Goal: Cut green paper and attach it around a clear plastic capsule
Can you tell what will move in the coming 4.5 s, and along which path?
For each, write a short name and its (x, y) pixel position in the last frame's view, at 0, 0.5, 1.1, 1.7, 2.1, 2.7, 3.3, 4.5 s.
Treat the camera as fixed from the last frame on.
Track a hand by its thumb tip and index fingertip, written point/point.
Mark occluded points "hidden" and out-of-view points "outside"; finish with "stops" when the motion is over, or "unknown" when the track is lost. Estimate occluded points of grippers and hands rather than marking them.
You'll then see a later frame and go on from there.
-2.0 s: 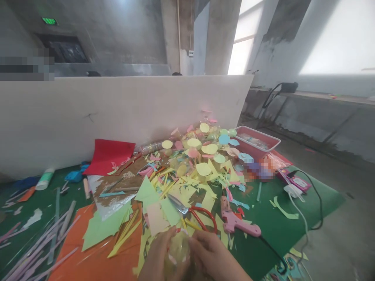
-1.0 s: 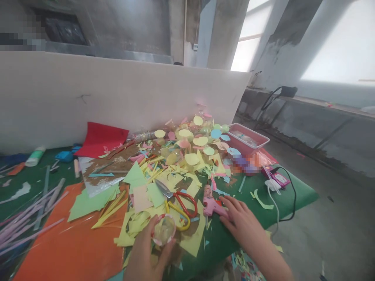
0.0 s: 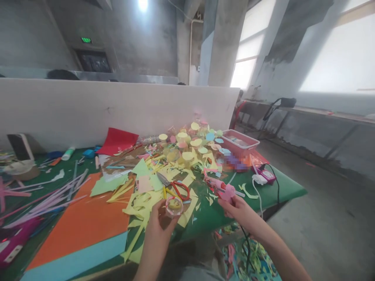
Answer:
clear plastic capsule: (174, 207) (176, 208) (178, 209) (179, 209) (178, 208) (180, 208) stops
pink hot glue gun: (224, 191) (215, 203) (216, 204) (216, 203) (216, 203) (213, 207) (211, 208) (214, 202)
left hand: (177, 214)/(168, 204) (178, 214)/(173, 204) (180, 213)/(175, 205) (181, 216)/(175, 206) (179, 215)/(174, 205) (181, 214)/(177, 204) (182, 215)/(179, 205) (183, 214)/(176, 208)
right hand: (217, 202)/(223, 209) (207, 212)/(213, 221) (208, 213)/(218, 223) (209, 213)/(221, 223) (210, 212)/(214, 222) (205, 218)/(211, 230) (204, 219)/(211, 231) (204, 209)/(210, 222)

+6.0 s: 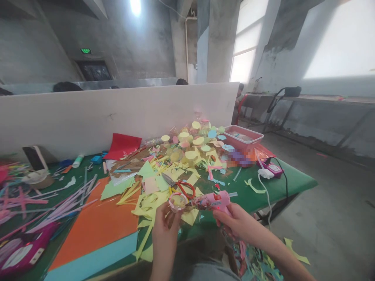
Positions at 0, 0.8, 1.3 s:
clear plastic capsule: (178, 203) (178, 202) (170, 202)
pink hot glue gun: (218, 201) (217, 202) (227, 192)
left hand: (179, 209)/(171, 204) (179, 210)/(172, 204) (172, 206)/(164, 204)
right hand: (211, 211)/(219, 223) (211, 212)/(221, 225) (220, 197)/(226, 209)

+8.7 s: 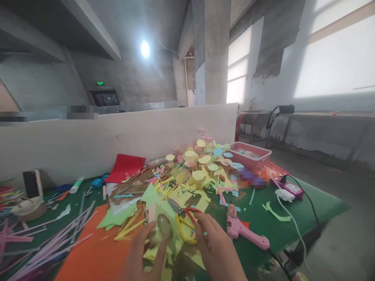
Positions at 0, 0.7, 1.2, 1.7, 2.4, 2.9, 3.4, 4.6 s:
clear plastic capsule: (161, 229) (157, 190) (151, 191) (143, 192) (148, 192) (149, 193) (151, 192) (153, 193)
red and yellow scissors: (184, 214) (181, 210) (181, 207) (176, 196) (168, 204) (170, 203) stops
small light green paper piece: (166, 222) (160, 187) (153, 188) (145, 189) (147, 189) (149, 188) (152, 188) (154, 187)
left hand: (161, 232)/(154, 220) (159, 194)/(156, 187) unknown
right hand: (195, 224)/(189, 217) (189, 220)/(186, 213) (191, 213)/(189, 207) (169, 202)/(177, 201) (161, 215)/(172, 211) (164, 212)/(175, 212) stops

